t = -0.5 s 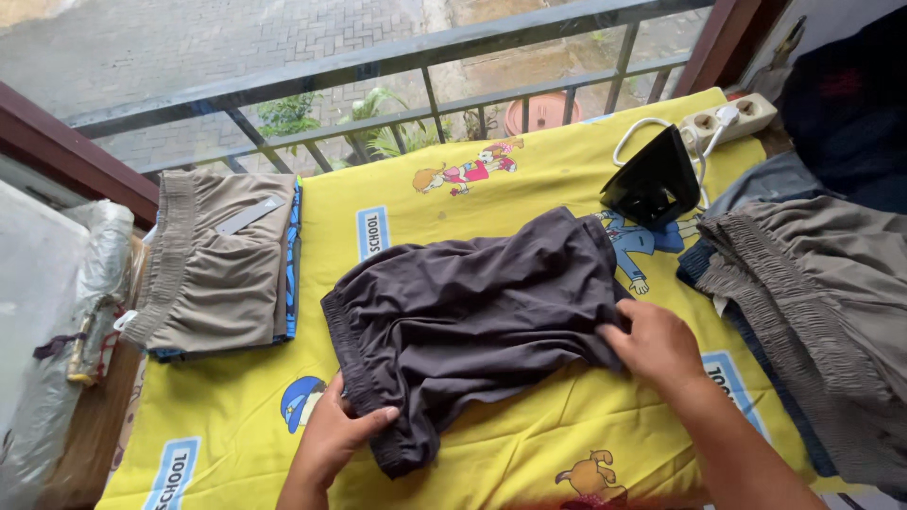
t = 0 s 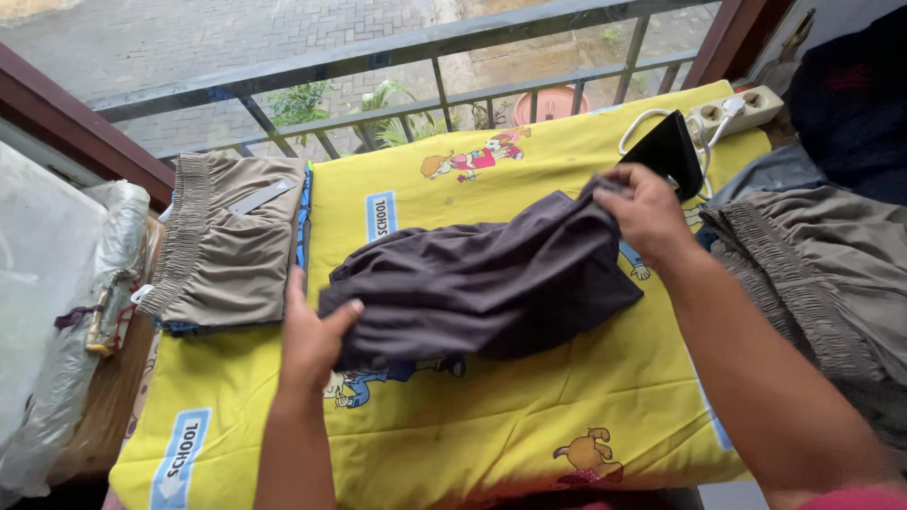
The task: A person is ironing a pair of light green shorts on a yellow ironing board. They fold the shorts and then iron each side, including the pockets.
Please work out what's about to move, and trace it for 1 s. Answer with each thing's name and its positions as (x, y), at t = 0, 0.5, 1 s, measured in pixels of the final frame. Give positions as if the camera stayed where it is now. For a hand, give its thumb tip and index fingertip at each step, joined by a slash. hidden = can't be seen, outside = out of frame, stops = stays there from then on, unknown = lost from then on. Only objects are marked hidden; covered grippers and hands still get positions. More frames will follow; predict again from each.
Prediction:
dark gray shorts: (479, 286) (466, 298) (452, 241)
left hand: (359, 303)/(297, 267) (344, 360)/(302, 333) (318, 231)/(271, 210)
right hand: (594, 194)/(598, 177) (586, 308)/(618, 315) (597, 174)/(615, 154)

